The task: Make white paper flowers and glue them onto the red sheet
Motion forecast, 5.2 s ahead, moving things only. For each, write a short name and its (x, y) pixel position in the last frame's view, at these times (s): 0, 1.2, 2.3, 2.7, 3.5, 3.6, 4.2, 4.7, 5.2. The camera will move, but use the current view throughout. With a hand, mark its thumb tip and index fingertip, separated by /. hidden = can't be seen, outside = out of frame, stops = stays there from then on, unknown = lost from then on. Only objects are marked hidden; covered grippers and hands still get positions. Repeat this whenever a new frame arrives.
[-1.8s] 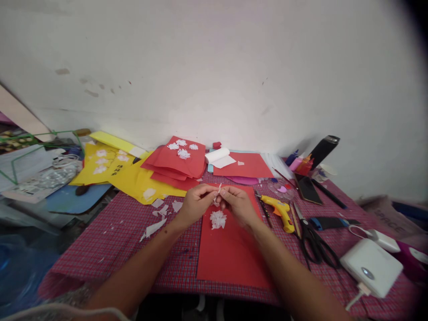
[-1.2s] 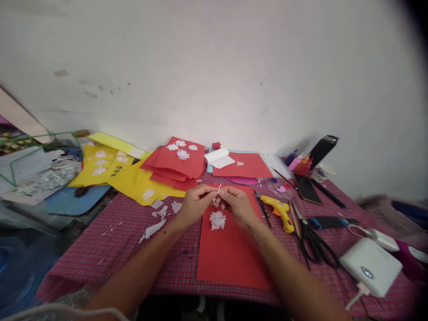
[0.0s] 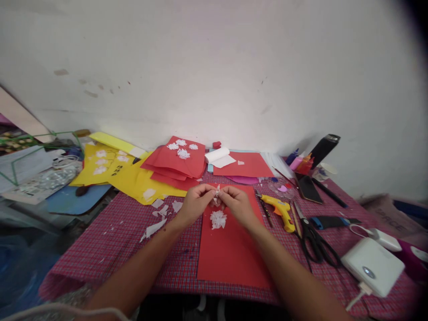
small white paper piece: (217, 192) (218, 192) (227, 184) (229, 182) (224, 184) (221, 186) (210, 187) (210, 187) (206, 184)
left hand: (216, 191)/(218, 197) (215, 191)/(217, 195) (204, 184)/(204, 187) (207, 184)/(209, 184) (210, 188)/(212, 185) (213, 189)/(214, 183) (210, 187)/(208, 188) (211, 188)/(208, 189) (206, 185)/(203, 187)
right hand: (220, 192)/(219, 201) (218, 193)/(221, 197) (233, 185)/(232, 192) (235, 183)/(233, 189) (229, 186)/(229, 193) (227, 187)/(227, 194) (229, 186)/(227, 188) (271, 167)/(269, 166) (278, 222)/(275, 225)

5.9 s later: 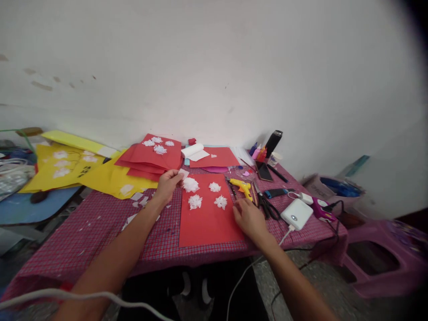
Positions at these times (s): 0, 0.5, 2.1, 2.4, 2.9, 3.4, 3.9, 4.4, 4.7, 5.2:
small white paper piece: (183, 174) (178, 170) (192, 178) (191, 178) (194, 181) (195, 183) (196, 184) stops
thin wooden-handled craft tool: (255, 195) (254, 187) hidden (231, 171) (223, 178) (212, 183) (212, 183) (213, 179) stops
left hand: (184, 175)/(183, 176) (180, 172)/(178, 173) (193, 178)/(190, 181) (191, 178)/(190, 181) (195, 182)/(193, 184) (197, 184)/(198, 186) (197, 189)/(200, 185) (198, 184)/(200, 185) stops
right hand: (236, 206)/(236, 204) (252, 193)/(252, 195) unknown

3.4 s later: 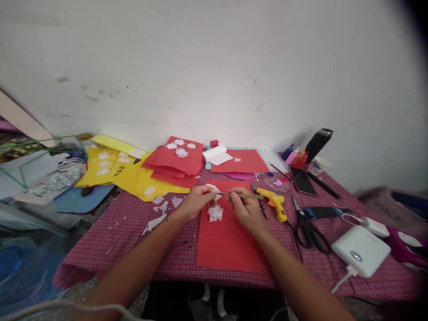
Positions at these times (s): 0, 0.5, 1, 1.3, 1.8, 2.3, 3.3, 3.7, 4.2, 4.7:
small white paper piece: (215, 193) (216, 194) (218, 194) (218, 194) (219, 195) (220, 198) (207, 186) hidden hidden hidden
thin wooden-handled craft tool: (235, 194) (235, 194) (236, 189) (237, 188) (238, 190) (239, 191) (243, 188) stops
left hand: (218, 195)/(219, 196) (217, 200)/(221, 195) (219, 195)/(221, 195) (219, 195)/(221, 196) (221, 197)/(223, 199) (222, 201)/(225, 200) (207, 185)/(206, 181) (192, 215)/(195, 214) (186, 241)/(192, 238) (182, 227)/(187, 226)
right hand: (233, 195)/(229, 196) (231, 195)/(228, 199) (234, 188)/(231, 192) (231, 189)/(228, 194) (231, 193)/(229, 191) (230, 191)/(230, 196) (244, 183)/(239, 188) (241, 185)/(237, 193) stops

